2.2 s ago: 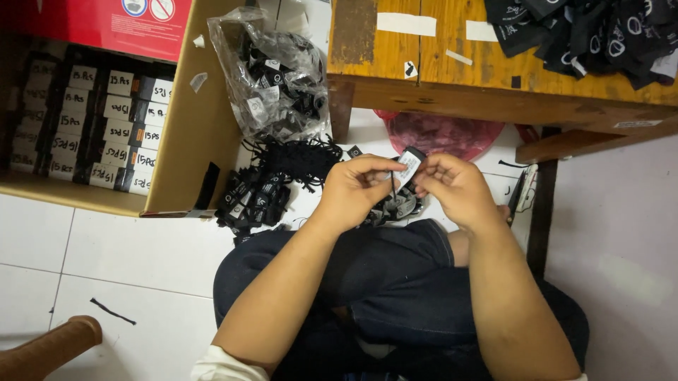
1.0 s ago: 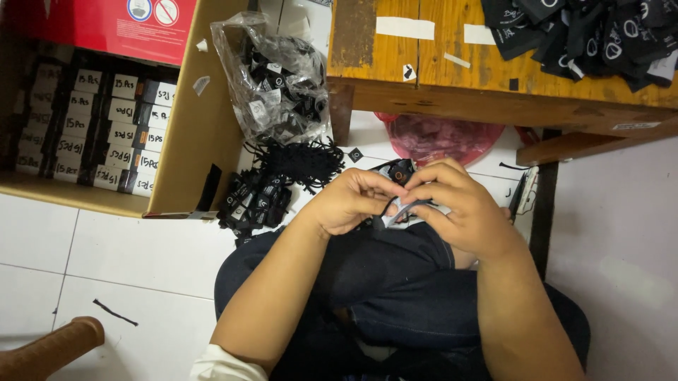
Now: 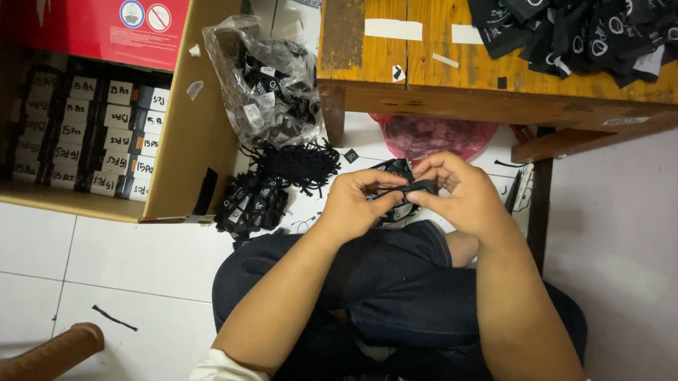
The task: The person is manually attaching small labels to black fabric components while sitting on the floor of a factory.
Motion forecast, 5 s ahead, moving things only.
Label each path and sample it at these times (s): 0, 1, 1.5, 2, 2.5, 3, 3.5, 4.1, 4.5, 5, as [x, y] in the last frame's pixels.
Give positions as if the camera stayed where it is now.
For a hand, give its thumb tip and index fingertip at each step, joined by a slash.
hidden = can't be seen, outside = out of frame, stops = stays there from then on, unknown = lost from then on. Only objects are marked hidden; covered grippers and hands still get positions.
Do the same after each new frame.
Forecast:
black fabric label with white tag and cord: [415, 187] [415, 178] [394, 165] [388, 166] [389, 168] [390, 165] [391, 167] [391, 165] [396, 167] [399, 160]
left hand: [401, 199]/[404, 182] [397, 192]/[400, 185] [382, 180]/[379, 166] [379, 181]/[379, 172] [380, 183]/[382, 176] [381, 180]/[384, 172] [382, 180]/[385, 174] [381, 178]/[387, 169] [386, 179]/[390, 174] [385, 172]/[388, 172]
right hand: [412, 200]/[415, 168] [404, 179]/[413, 152] [399, 197]/[399, 173] [387, 185]/[386, 182] [391, 180]/[387, 180] [391, 178]/[389, 174] [391, 180]/[395, 174] [393, 177]/[387, 167] [403, 181]/[398, 179] [399, 177]/[401, 168]

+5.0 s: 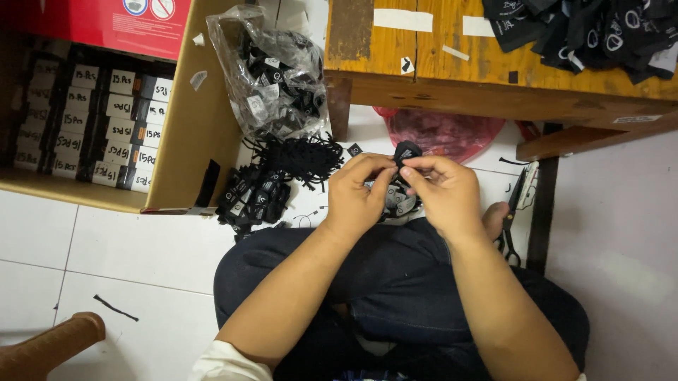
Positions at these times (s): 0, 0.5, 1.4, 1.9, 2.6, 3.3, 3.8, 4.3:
left hand: [393, 167]/[396, 167] [396, 167]/[401, 166] [403, 183]/[398, 165] [403, 188]/[402, 170] [402, 181]/[399, 160] [402, 188]/[397, 149] [404, 178]/[395, 149] [401, 178]/[399, 154]
right hand: [405, 173]/[407, 163] [406, 172]/[404, 165] [408, 177]/[407, 169] [409, 183]/[410, 172] [411, 178]/[414, 165] [410, 173]/[418, 160] [413, 163]/[422, 152] [412, 167]/[419, 152]

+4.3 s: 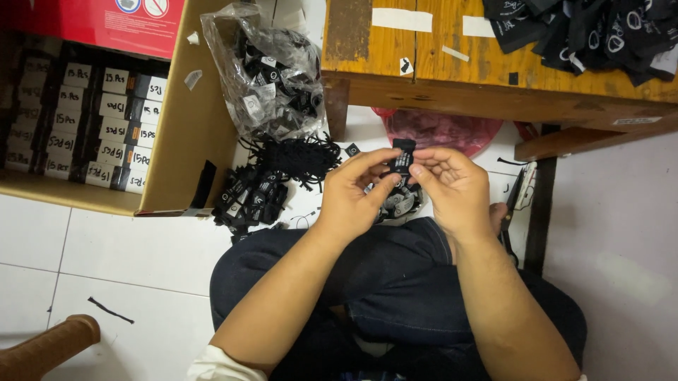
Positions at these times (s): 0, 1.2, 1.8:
black fabric label with white tag and cord: [403, 159] [395, 167] [397, 172]
left hand: [400, 178]/[397, 155] [391, 189]/[393, 161] [390, 192]/[393, 163]
right hand: [410, 167]/[417, 152] [412, 178]/[413, 171] [425, 166]/[423, 159]

